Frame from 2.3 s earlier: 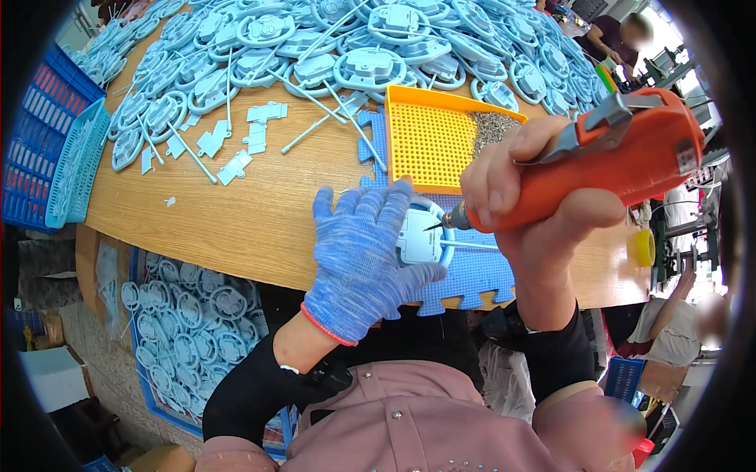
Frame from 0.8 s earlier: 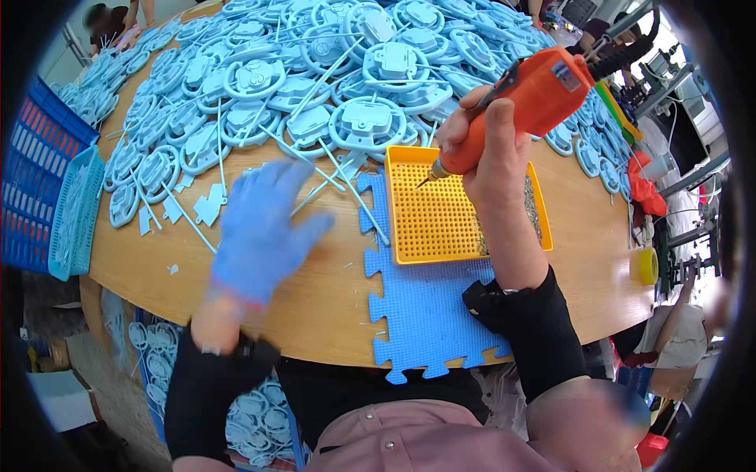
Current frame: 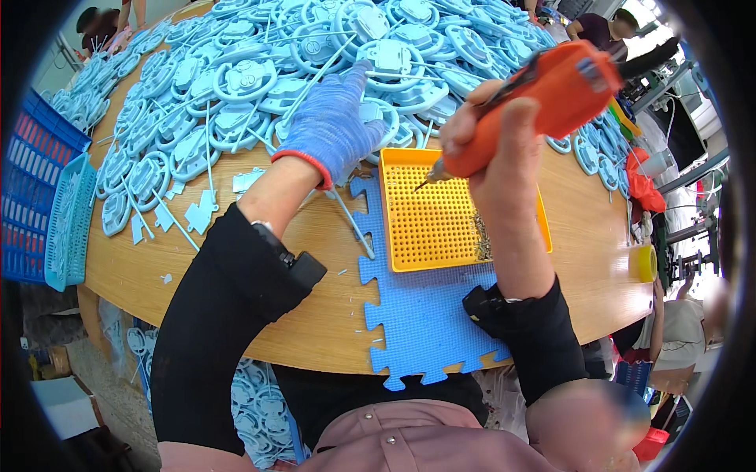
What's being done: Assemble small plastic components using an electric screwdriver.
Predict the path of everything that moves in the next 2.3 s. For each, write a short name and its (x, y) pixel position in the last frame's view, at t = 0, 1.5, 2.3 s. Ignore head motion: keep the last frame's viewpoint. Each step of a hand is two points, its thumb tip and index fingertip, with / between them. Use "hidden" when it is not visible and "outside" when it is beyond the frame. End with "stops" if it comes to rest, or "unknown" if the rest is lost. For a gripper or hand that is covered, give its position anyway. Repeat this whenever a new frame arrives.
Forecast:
orange electric screwdriver: (534, 104) (508, 425) (530, 298)
light blue toy steering wheel: (366, 123) (388, 319) (207, 410)
left hand: (373, 115)/(358, 62) (408, 328)/(382, 267) (247, 399)/(227, 387)
right hand: (522, 96)/(481, 96) outside/(423, 364) (579, 258)/(547, 261)

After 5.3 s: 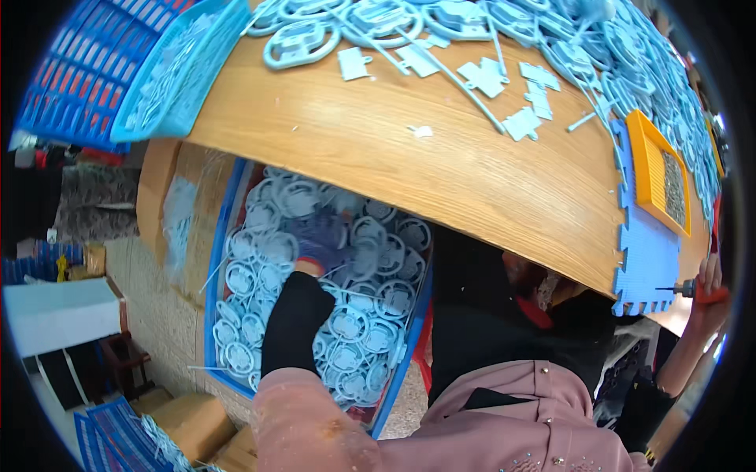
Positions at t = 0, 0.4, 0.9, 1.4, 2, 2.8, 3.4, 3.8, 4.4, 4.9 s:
orange electric screwdriver: (706, 291) hidden hidden hidden hidden (705, 125) (702, 121) hidden hidden hidden
light blue toy steering wheel: (575, 67) (575, 67) (566, 68) (552, 25) (576, 50) (605, 89) stops
light blue toy steering wheel: hidden hidden hidden (682, 76) (664, 72) (668, 246) (662, 247) (662, 249) (653, 257) hidden
left hand: (351, 252)/(340, 213) (292, 265)/(281, 262) (606, 101)/(615, 77) outside (608, 56)/(622, 39) (638, 286)/(647, 225) (637, 281)/(648, 228) (633, 275)/(636, 215) (638, 273)/(639, 213) (600, 214)/(624, 146)

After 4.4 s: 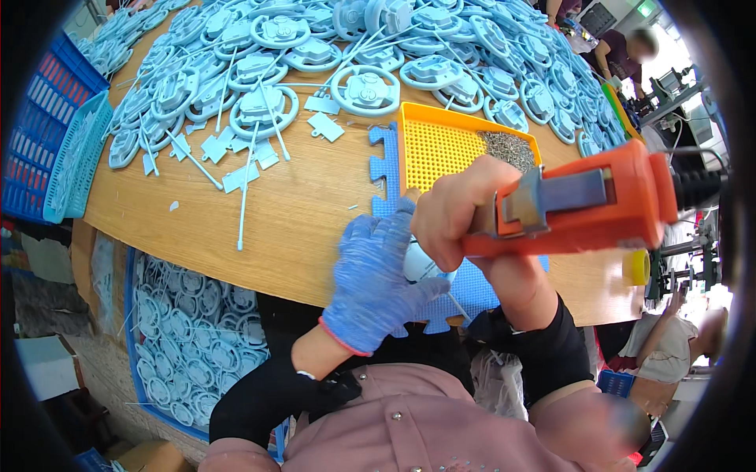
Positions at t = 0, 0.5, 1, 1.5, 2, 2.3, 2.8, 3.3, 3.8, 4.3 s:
orange electric screwdriver: (567, 206) (535, 77) (517, 70) (580, 93) (618, 177) (624, 173) (615, 152) (614, 149) (639, 200) (630, 242)
light blue toy steering wheel: (365, 90) (365, 90) (379, 42) (418, 262) (425, 268) hidden hidden hidden hidden hidden
light blue toy steering wheel: (263, 110) (263, 110) (263, 110) (263, 110) (263, 110) (263, 110) (331, 94) (361, 121) (418, 235) (432, 270)
left hand: (442, 280)/(421, 213) (313, 231)/(319, 153) (357, 66)/(376, 39) (397, 255)/(386, 220) (440, 292)/(431, 242) (281, 144)/(256, 79) (287, 138)/(283, 104) (374, 158)/(366, 97) (424, 268)/(437, 203) (436, 296)/(431, 228)
right hand: (512, 260)/(462, 210) (530, 70)/(490, 67) (507, 67)/(469, 70) (601, 93)/(527, 62) (653, 215)/(572, 143) (641, 195)/(585, 144) (637, 175)/(565, 127) (624, 163)/(564, 123) (639, 221)/(594, 171) (650, 295)/(575, 203)

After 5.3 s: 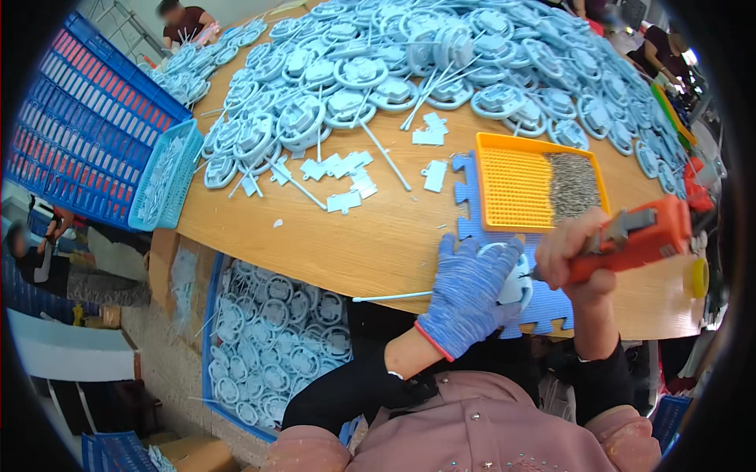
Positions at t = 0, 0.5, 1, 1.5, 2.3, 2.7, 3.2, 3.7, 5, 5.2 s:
orange electric screwdriver: (620, 242) (624, 160) (615, 157) (633, 155) (651, 162) (637, 146) (573, 97) (557, 96) (617, 222) (615, 208)
light blue toy steering wheel: (254, 139) (254, 139) (270, 173) (241, 155) stops
light blue toy steering wheel: (347, 106) (347, 106) (347, 106) (347, 106) (400, 82) (424, 90) (489, 252) (493, 268) (501, 267) (499, 269)
left hand: (521, 299)/(515, 242) (335, 139)/(307, 97) (287, 185)/(265, 156) (312, 266)/(277, 213) (392, 92)/(392, 68) (414, 95)/(420, 85) (477, 258)/(465, 221) (502, 306)/(484, 248) (515, 289)/(497, 244) (516, 289)/(500, 246)
right hand: (611, 285)/(572, 242) (642, 180)/(594, 158) (631, 165)/(596, 143) (648, 179)/(610, 155) (656, 183)/(621, 157) (625, 157)/(595, 138) (557, 96)/(534, 93) (544, 93)/(523, 95) (604, 272)/(555, 224) (607, 254)/(556, 214)

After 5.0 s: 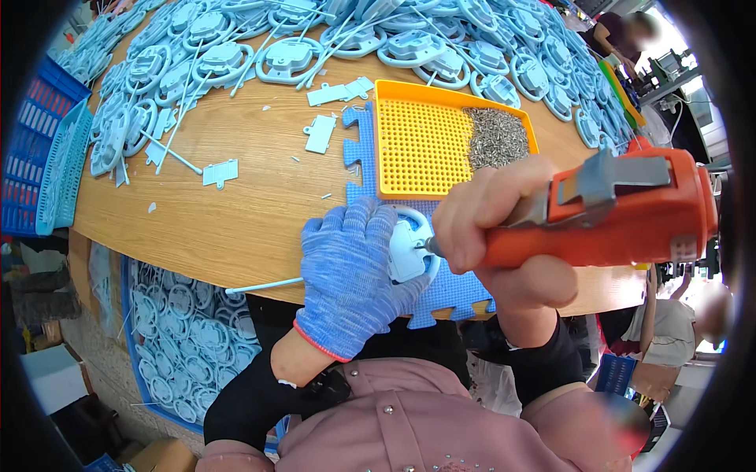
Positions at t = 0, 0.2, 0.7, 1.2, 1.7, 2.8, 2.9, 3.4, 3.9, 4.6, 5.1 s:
orange electric screwdriver: (591, 212) (587, 189) (632, 242) (649, 288) (637, 286) (624, 186) (610, 128) (518, 51) (499, 47) (585, 189) (565, 166)
light blue toy steering wheel: (222, 63) (222, 63) (222, 63) (222, 63) (222, 63) (222, 63) (222, 63) (230, 52) (364, 242) (391, 250) (375, 257)
left hand: (425, 271)/(399, 216) (426, 272)/(403, 219) (431, 283)/(427, 264) (431, 314)/(433, 289) (438, 297)/(422, 236) (245, 235)/(220, 185) (230, 120)/(204, 85) (237, 67)/(214, 29) (373, 276)/(358, 203) (411, 278)/(375, 196) (394, 268)/(382, 198)
right hand: (569, 307)/(479, 201) (575, 270)/(481, 187) (692, 296)/(607, 213) (706, 330)/(648, 279) (664, 374)/(593, 268) (635, 214)/(563, 157) (613, 154)/(545, 106) (488, 49)/(458, 45) (480, 47)/(443, 47) (603, 268)/(486, 174) (563, 261)/(455, 185)

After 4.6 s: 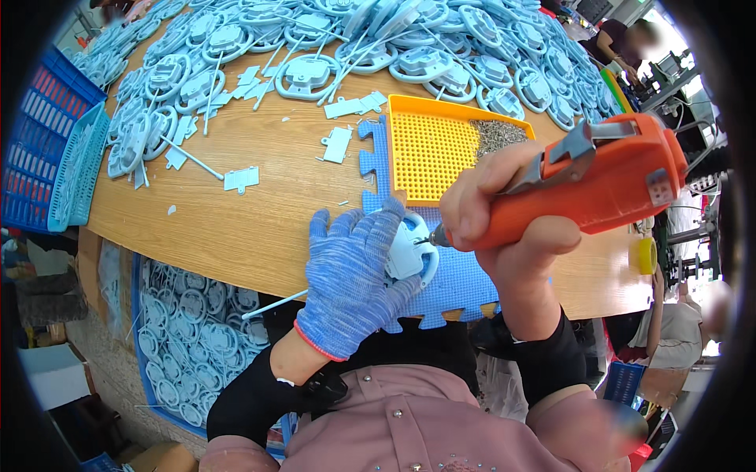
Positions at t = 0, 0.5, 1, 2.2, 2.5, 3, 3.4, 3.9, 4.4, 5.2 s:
orange electric screwdriver: (573, 183) (554, 164) (578, 124) (490, 44) (567, 68) (561, 207) (535, 208) (529, 67) (498, 45) (564, 47)
light blue toy steering wheel: (403, 250) (384, 257) hidden hidden hidden hidden hidden hidden hidden hidden
light blue toy steering wheel: (201, 88) (198, 89) (195, 90) (373, 220) (376, 236) (385, 248) (376, 249) hidden hidden hidden
light blue toy steering wheel: (227, 41) (227, 41) (227, 41) (227, 41) (227, 41) (227, 41) (227, 41) (227, 41) (225, 42) (409, 245)
left hand: (421, 278)/(388, 200) (404, 269)/(394, 202) (204, 107)/(203, 65) (388, 283)/(375, 212) (379, 278)/(400, 202) (389, 274)/(402, 197) (382, 269)/(393, 200) (246, 70)/(225, 40) (231, 45)/(219, 19) (407, 241)/(418, 186)
right hand: (589, 246)/(487, 175) (554, 243)/(461, 185) (600, 160)/(524, 121) (476, 41)/(442, 45) (635, 79)/(521, 29) (572, 313)/(463, 199) (489, 288)/(428, 214) (518, 68)/(475, 62) (471, 36)/(455, 40) (568, 35)/(518, 23)

